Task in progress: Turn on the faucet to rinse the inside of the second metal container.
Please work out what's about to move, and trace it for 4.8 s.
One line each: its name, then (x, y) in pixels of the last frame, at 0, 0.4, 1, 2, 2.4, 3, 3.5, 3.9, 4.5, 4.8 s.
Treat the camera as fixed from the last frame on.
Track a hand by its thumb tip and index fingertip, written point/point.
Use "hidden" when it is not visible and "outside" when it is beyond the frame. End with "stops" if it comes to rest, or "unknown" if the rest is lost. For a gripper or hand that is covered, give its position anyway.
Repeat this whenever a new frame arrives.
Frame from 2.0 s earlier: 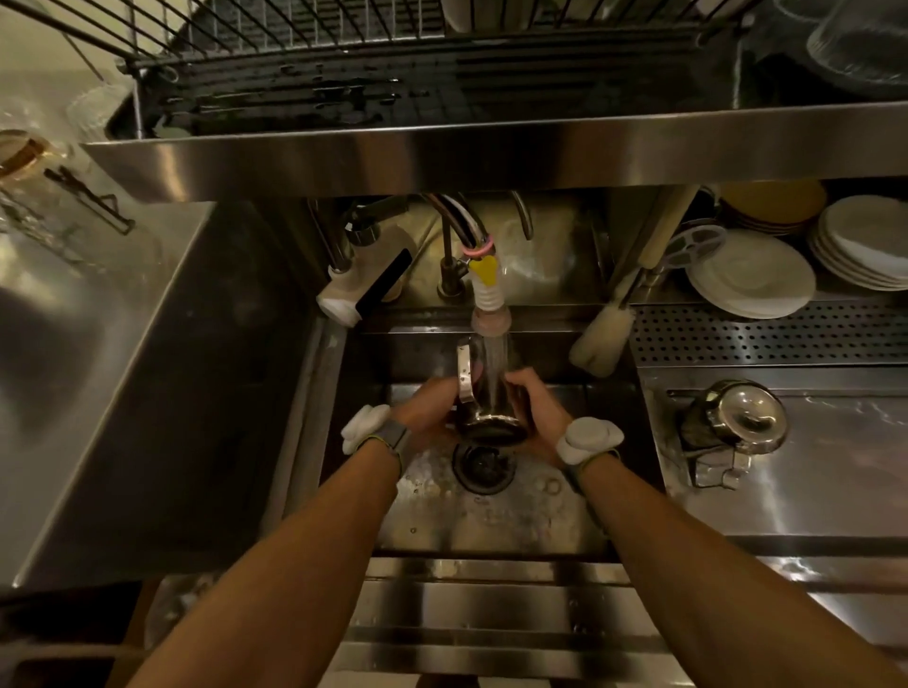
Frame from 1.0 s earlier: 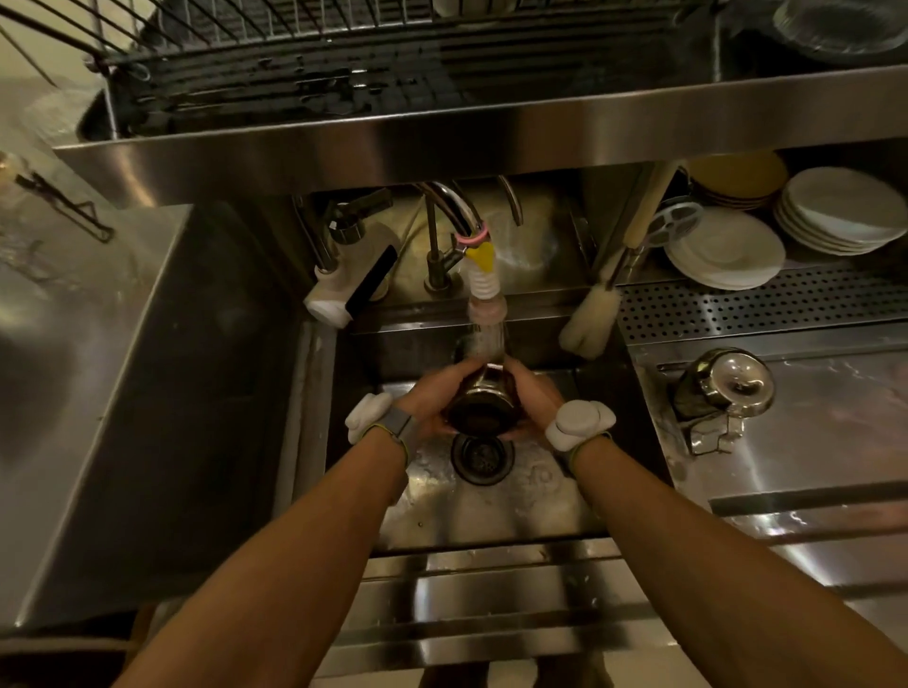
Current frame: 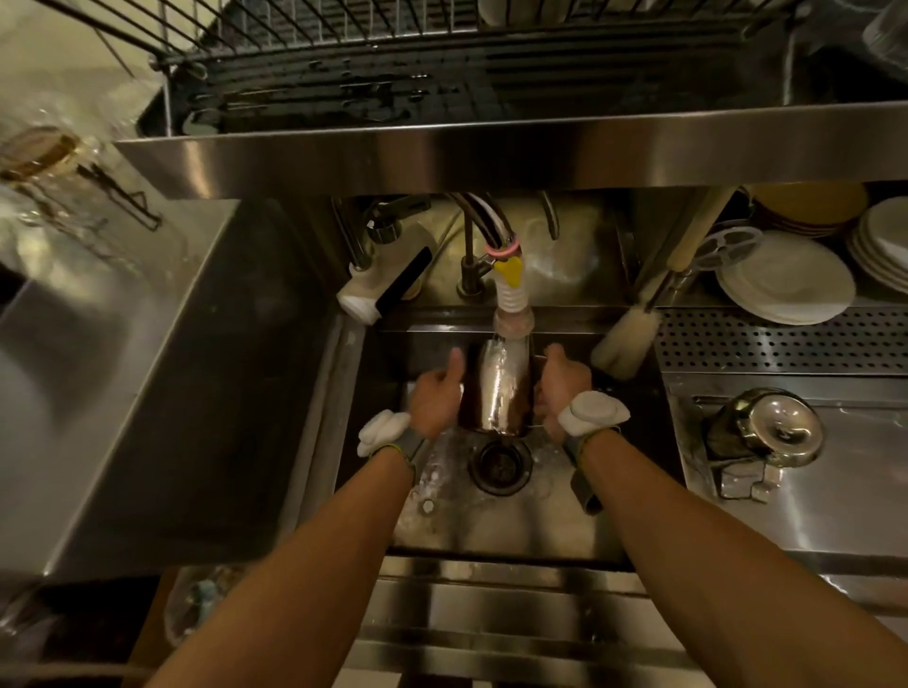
stainless steel pitcher: (501, 384) (506, 380) (493, 382) (506, 389) (504, 388) (509, 395) (513, 401) (515, 381) (499, 383) (501, 382)
left hand: (464, 345)/(472, 385) (433, 347)/(446, 378) (439, 348)/(452, 383) (459, 351)/(481, 383) (481, 352)/(495, 373) (483, 370)/(491, 377) (493, 359)/(480, 363) (484, 352)/(504, 374) (475, 360)/(493, 389) (464, 363)/(483, 421)
right hand: (548, 349)/(536, 373) (561, 353)/(551, 373) (545, 342)/(537, 365) (532, 353)/(500, 354) (521, 357)/(494, 360) (548, 369)/(537, 372) (513, 356)/(518, 378) (536, 343)/(519, 364) (476, 431)/(523, 347) (476, 419)/(515, 350)

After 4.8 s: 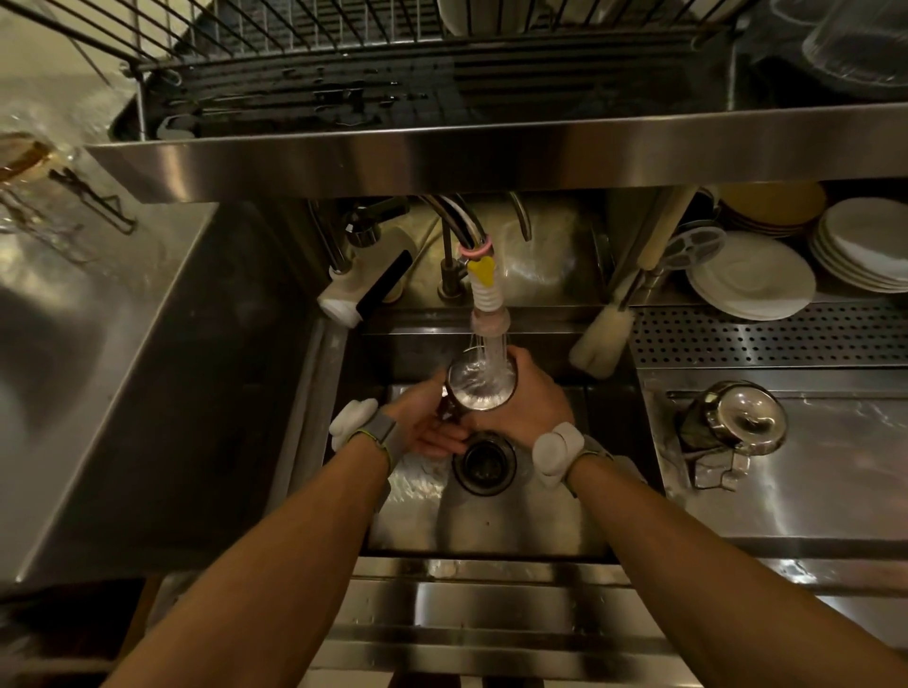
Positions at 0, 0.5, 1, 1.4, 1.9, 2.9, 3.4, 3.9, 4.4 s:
stainless steel pitcher: (481, 380) (500, 376) (492, 381) (500, 367) (490, 392) (485, 386) (504, 369) (497, 367) (494, 370)
left hand: (445, 363)/(464, 420) (427, 366)/(427, 403) (428, 370)/(424, 391) (436, 364)/(437, 387) (455, 346)/(466, 383) (434, 350)/(433, 361) (423, 295)/(394, 264) (415, 237)/(390, 222) (414, 249)/(402, 220)
right hand: (456, 417)/(495, 350) (472, 406)/(523, 350) (466, 414)/(514, 354) (471, 399)/(521, 343) (459, 395)/(499, 361) (469, 425)/(508, 355) (480, 412)/(526, 344) (478, 411)/(519, 338) (475, 416)/(514, 341)

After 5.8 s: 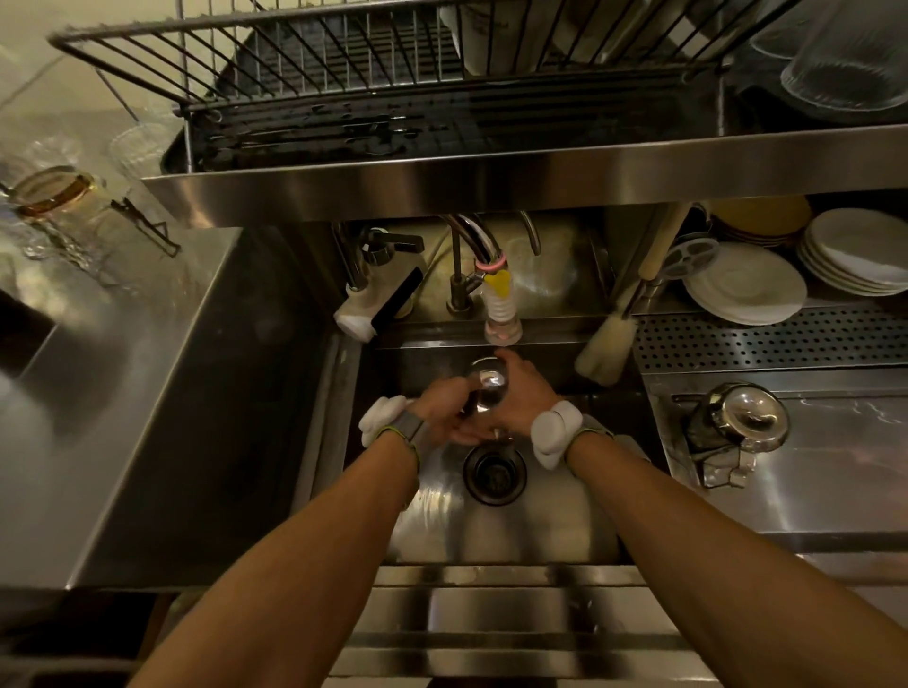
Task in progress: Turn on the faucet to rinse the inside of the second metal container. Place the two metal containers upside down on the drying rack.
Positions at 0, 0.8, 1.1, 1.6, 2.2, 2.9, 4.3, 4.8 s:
stainless steel pitcher: (485, 387) (537, 422) (587, 452) (651, 438) (862, 367) (906, 427) (544, 429) (535, 443)
stainless steel pitcher: (739, 420) (739, 420) (739, 420) (739, 420) (739, 420) (749, 426) (457, 427) (442, 431)
left hand: (479, 384)/(482, 399) (517, 393)/(506, 405) (710, 382)/(680, 345) (736, 359)/(703, 339) (759, 347)/(755, 335) (802, 460)/(771, 398) (476, 460)/(467, 402) (466, 453)/(449, 399)
right hand: (456, 431)/(487, 356) (533, 467)/(534, 373) (587, 489)/(590, 419) (658, 481)/(638, 377) (852, 390)/(844, 282) (894, 454)/(897, 353) (536, 469)/(544, 397) (527, 479)/(541, 409)

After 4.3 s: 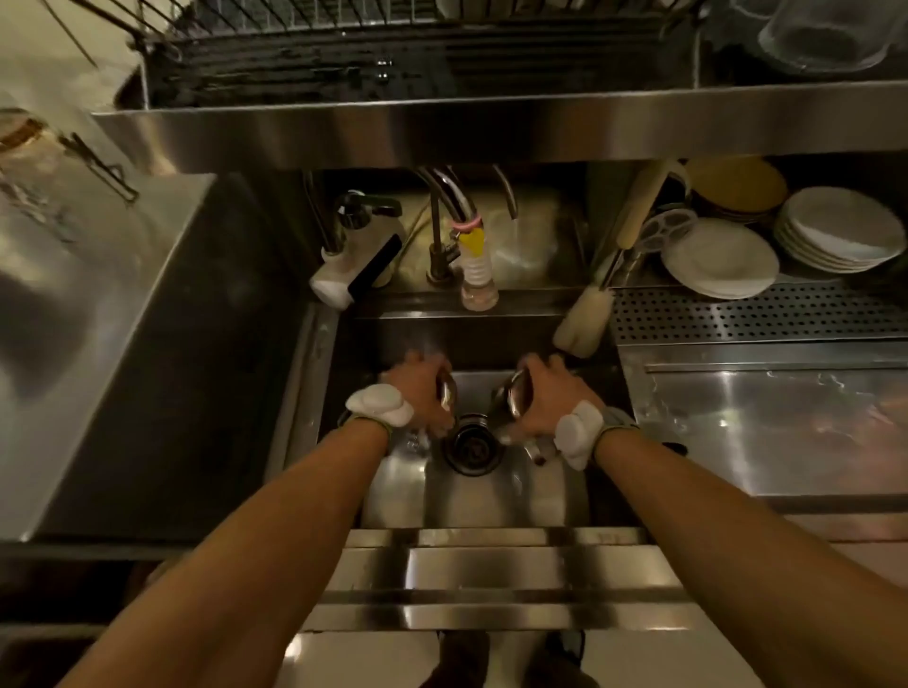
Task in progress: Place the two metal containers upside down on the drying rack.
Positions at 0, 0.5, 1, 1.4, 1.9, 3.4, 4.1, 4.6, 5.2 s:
stainless steel pitcher: (519, 397) (510, 411) (524, 360) (520, 392) (518, 393) (539, 391) outside outside outside
stainless steel pitcher: (434, 396) (419, 400) (407, 365) (422, 395) (429, 387) (404, 379) outside outside outside
left hand: (452, 427)/(444, 371) (442, 421)/(426, 368) (435, 392)/(413, 338) (437, 426)/(430, 370) (447, 416)/(433, 358) (436, 429)/(418, 301) unknown
right hand: (510, 436)/(521, 367) (501, 446)/(518, 379) (505, 399)/(528, 332) (505, 432)/(517, 362) (507, 429)/(528, 360) (503, 429)/(527, 293) unknown

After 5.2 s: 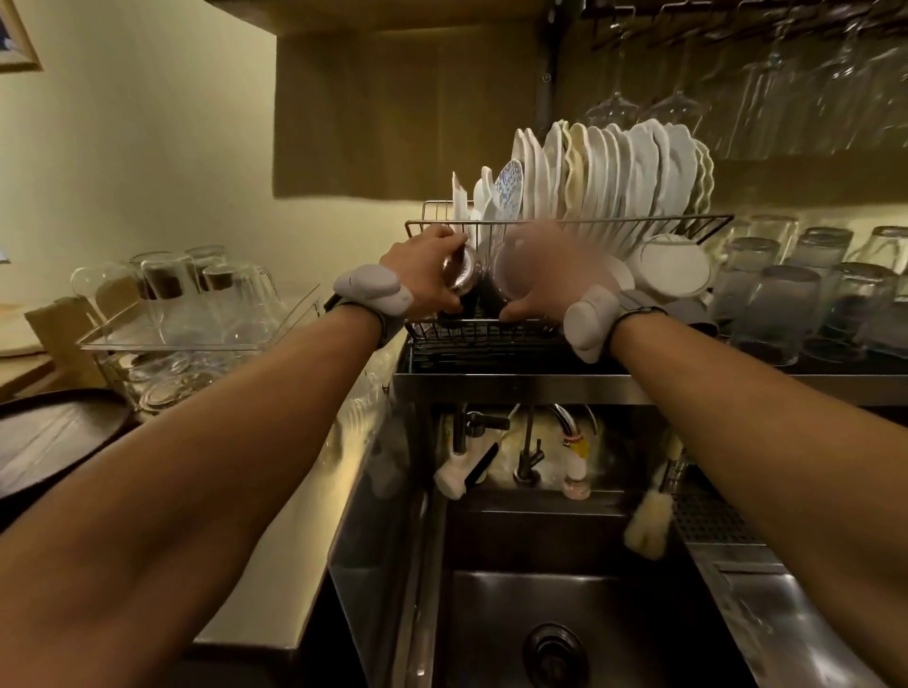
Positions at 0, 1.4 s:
left hand: (461, 306)/(465, 239) (481, 309)/(465, 252)
right hand: (499, 320)/(506, 238) (482, 303)/(505, 242)

